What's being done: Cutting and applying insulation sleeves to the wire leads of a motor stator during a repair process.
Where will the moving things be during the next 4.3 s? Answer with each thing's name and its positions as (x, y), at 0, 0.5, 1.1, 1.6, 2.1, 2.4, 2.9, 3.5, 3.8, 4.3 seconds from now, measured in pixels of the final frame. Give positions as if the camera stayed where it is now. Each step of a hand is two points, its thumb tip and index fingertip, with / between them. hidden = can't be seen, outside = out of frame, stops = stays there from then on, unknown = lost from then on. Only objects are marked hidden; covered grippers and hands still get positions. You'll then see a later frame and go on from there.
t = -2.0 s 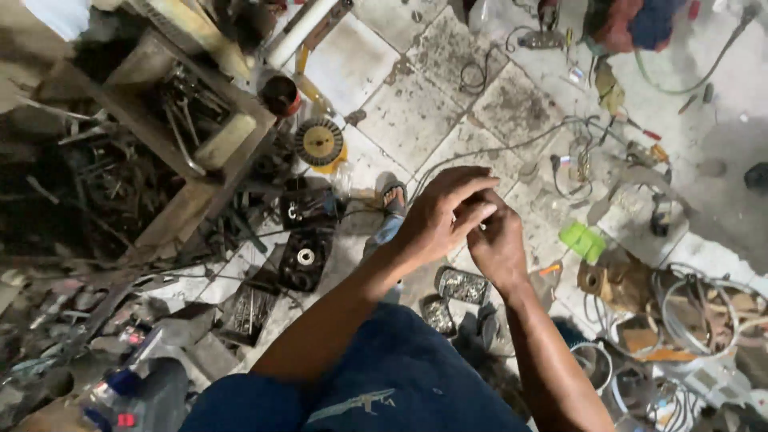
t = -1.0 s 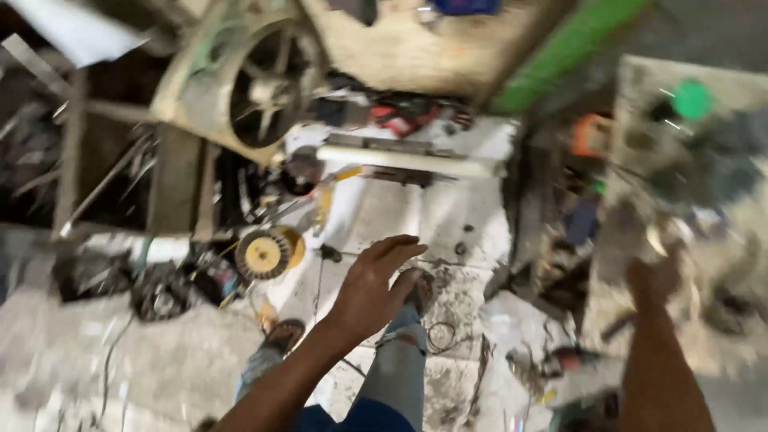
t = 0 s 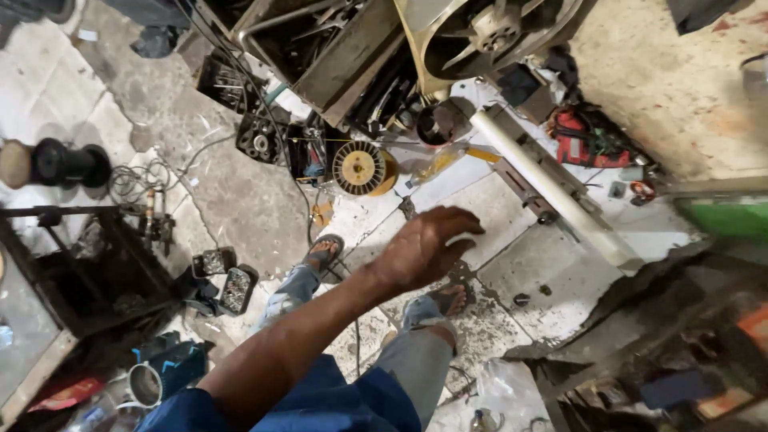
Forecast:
roll of cream masking tape: hidden (205, 177) outside outside outside outside outside (57, 166) (78, 160) (50, 148)
black plastic spool: (67, 163) (67, 163) (67, 163) (67, 163) (67, 163) (67, 163) (67, 163) (67, 163) (72, 165) (51, 157)
left hand: (472, 245)/(485, 234) (57, 115)/(96, 82) outside outside outside outside outside (47, 161)/(59, 165) (69, 161)/(77, 158) (42, 151)/(53, 148)
right hand: (593, 399)/(628, 398) (206, 222)/(223, 195) outside outside outside outside outside outside outside outside/(0, 171)

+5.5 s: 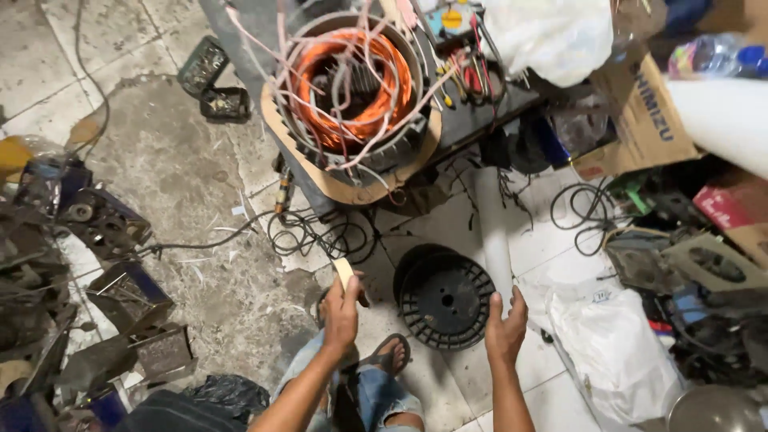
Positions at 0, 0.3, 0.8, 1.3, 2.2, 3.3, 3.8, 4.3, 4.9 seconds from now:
roll of cream masking tape: (344, 274) (205, 176) (211, 99) (201, 88) (233, 98) (238, 111) (228, 118) (222, 142) (242, 209)
motor stator with copper windings: (353, 94) (353, 94) (390, 137) (393, 128) (347, 129) (337, 106) (350, 91) (343, 105) (338, 103)
white plastic bag of sleeves: (550, 36) (550, 36) (550, 36) (550, 36) (550, 36) outside (495, 22) stops
large metal scissors: hidden hidden hidden hidden hidden hidden (486, 56) (506, 65) (493, 101)
left hand: (355, 278)/(363, 277) (243, 180)/(248, 161) (243, 79)/(236, 70) (229, 68)/(227, 59) (265, 91)/(255, 77) (265, 99)/(253, 86) (262, 102)/(244, 83) (233, 134)/(218, 109) (200, 241)/(240, 247)
right hand: (498, 295)/(515, 286) (457, 207)/(470, 190) (393, 71)/(411, 62) (380, 56)/(399, 52) (392, 101)/(425, 68) (541, 15)/outside (469, 71)/(484, 61) (524, 63)/(534, 60) (601, 64)/(602, 64)

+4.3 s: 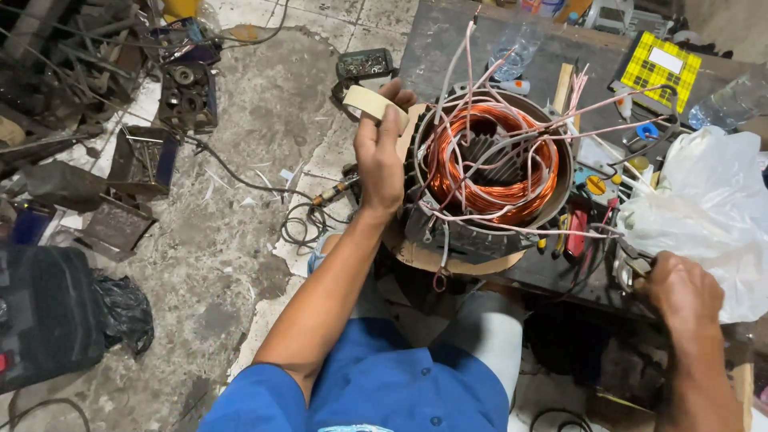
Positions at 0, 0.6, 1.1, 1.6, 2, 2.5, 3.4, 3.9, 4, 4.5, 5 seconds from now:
roll of cream masking tape: (374, 108) (337, 173) (391, 240) (444, 292) (480, 298) (499, 311) (497, 310) (492, 310) (492, 309) (484, 315) (484, 317)
large metal scissors: (632, 264) (613, 285) (588, 312) (518, 300) (536, 308) (529, 326) (542, 313) (540, 311) (539, 311) (533, 310) (532, 315)
left hand: (391, 110)/(397, 83) (274, 165)/(302, 201) (348, 205)/(349, 253) (427, 237)/(436, 273) (479, 321)/(483, 300) (480, 314)/(466, 322) (480, 306)/(477, 310) (466, 300)/(467, 316) (469, 301)/(465, 318) (467, 308)/(473, 300) (465, 310)/(471, 314)
right hand: (654, 277)/(663, 282) (708, 337)/(707, 338) (539, 325)/(539, 323) (465, 318)/(478, 305) (486, 326)/(501, 320) (488, 332)/(506, 326) (494, 323)/(514, 325) (492, 322)/(507, 322) (492, 320)/(507, 322) (488, 323)/(499, 323) (488, 324)/(504, 328)

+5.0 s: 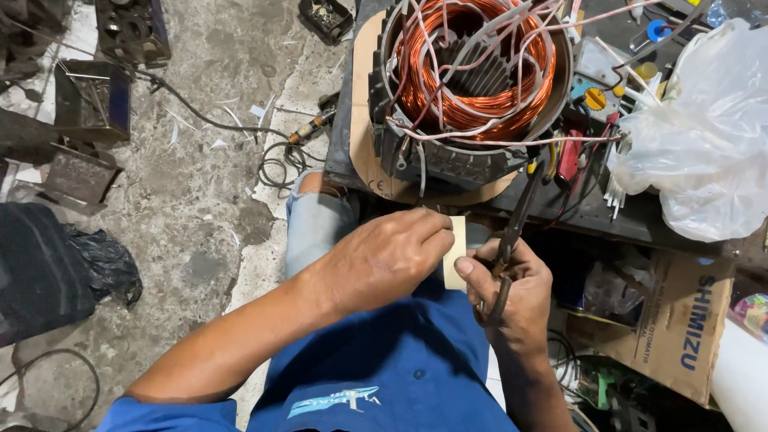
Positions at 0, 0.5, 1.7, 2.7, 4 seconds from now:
roll of cream masking tape: (454, 253) (447, 267) (432, 274) (374, 353) (373, 356)
large metal scissors: (506, 248) (498, 253) (491, 261) (479, 329) (450, 336)
left hand: (433, 247)/(439, 251) (437, 244)/(435, 245) (441, 239)/(426, 244) (391, 319)/(378, 323) (396, 308)/(384, 310)
right hand: (458, 261)/(477, 263) (452, 271)/(469, 267) (444, 272)/(465, 271) (473, 359)/(498, 349) (445, 372)/(472, 347)

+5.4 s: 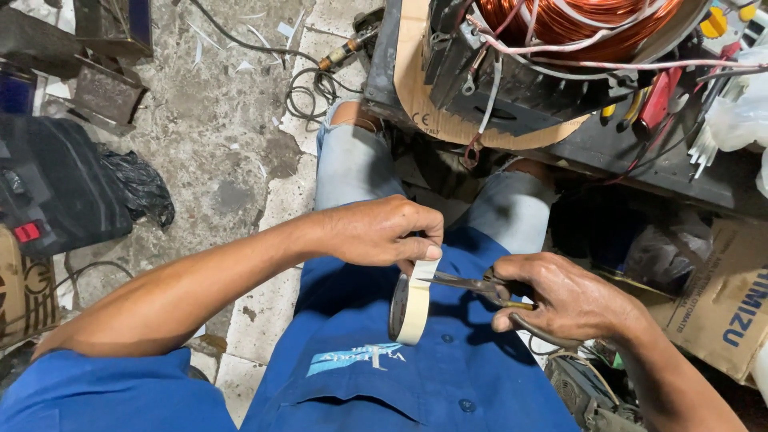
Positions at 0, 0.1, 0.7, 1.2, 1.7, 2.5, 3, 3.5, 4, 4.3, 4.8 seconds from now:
roll of cream masking tape: (409, 308) (409, 308) (410, 307) (407, 307) (411, 308) (425, 266) (413, 292) (412, 298) stops
large metal scissors: (494, 290) (495, 290) (498, 287) (519, 277) (487, 248) (452, 264) (476, 282) (514, 292) (503, 287) (495, 282) (493, 280)
left hand: (440, 249)/(423, 255) (441, 248)/(423, 254) (441, 251)/(425, 257) (436, 245)/(423, 250) (440, 241)/(432, 248) (436, 234)/(424, 230) (431, 243)/(415, 246) (434, 240)/(419, 243) (436, 238)/(424, 241) stops
right hand: (486, 324)/(502, 302) (486, 322)/(503, 303) (489, 324)/(528, 298) (526, 301)/(535, 300) (451, 269)/(462, 254) (412, 288)/(449, 278) (451, 304)/(475, 301) (509, 327)/(532, 313) (495, 324)/(528, 306) (482, 318)/(521, 294) (483, 314)/(520, 290)

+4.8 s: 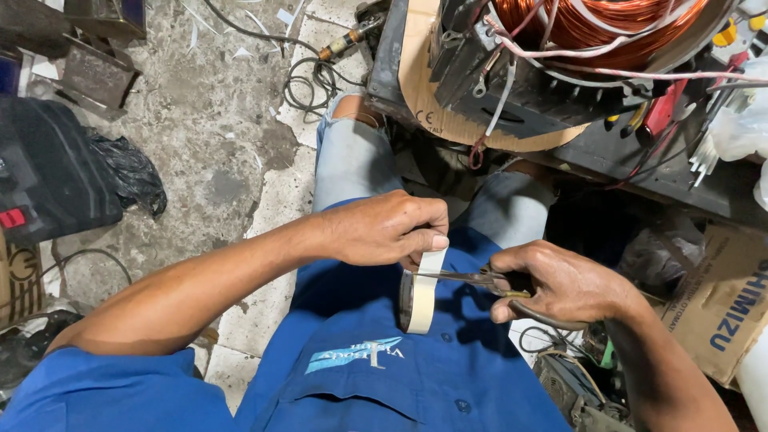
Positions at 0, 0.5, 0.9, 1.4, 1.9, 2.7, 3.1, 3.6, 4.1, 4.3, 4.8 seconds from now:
roll of cream masking tape: (416, 301) (417, 301) (417, 301) (422, 275) (422, 275) (436, 276) (451, 265) (534, 190) (614, 118) stops
motor stator with copper windings: (582, 53) (582, 53) (582, 53) (582, 53) (582, 53) (582, 53) (582, 53) (582, 53) (582, 53) (582, 53) outside
large metal scissors: (496, 283) (495, 282) (483, 305) outside (705, 133) stops
small cut piece of masking tape: hidden hidden (436, 243) (442, 222) (444, 210) (529, 206) (672, 216) (692, 252) (669, 244) (663, 230) (638, 206)
left hand: (446, 243)/(431, 247) (447, 242)/(432, 244) (446, 230)/(429, 238) (435, 210)/(424, 233) (432, 204)/(428, 235) (475, 248)/(460, 241) (455, 303)/(488, 236) (611, 185)/(676, 112) (593, 210)/(623, 179) (524, 198)/(524, 192) (436, 43)/(440, 21)
right hand: (484, 318)/(522, 295) (485, 317)/(518, 296) (490, 370)/(506, 307) (746, 156)/outside (741, 127)/outside (538, 214)/(544, 212) (669, 229)/(668, 228) (692, 263)/(685, 264) (667, 254)/(665, 251) (662, 232)/(657, 240) (639, 213)/(638, 216)

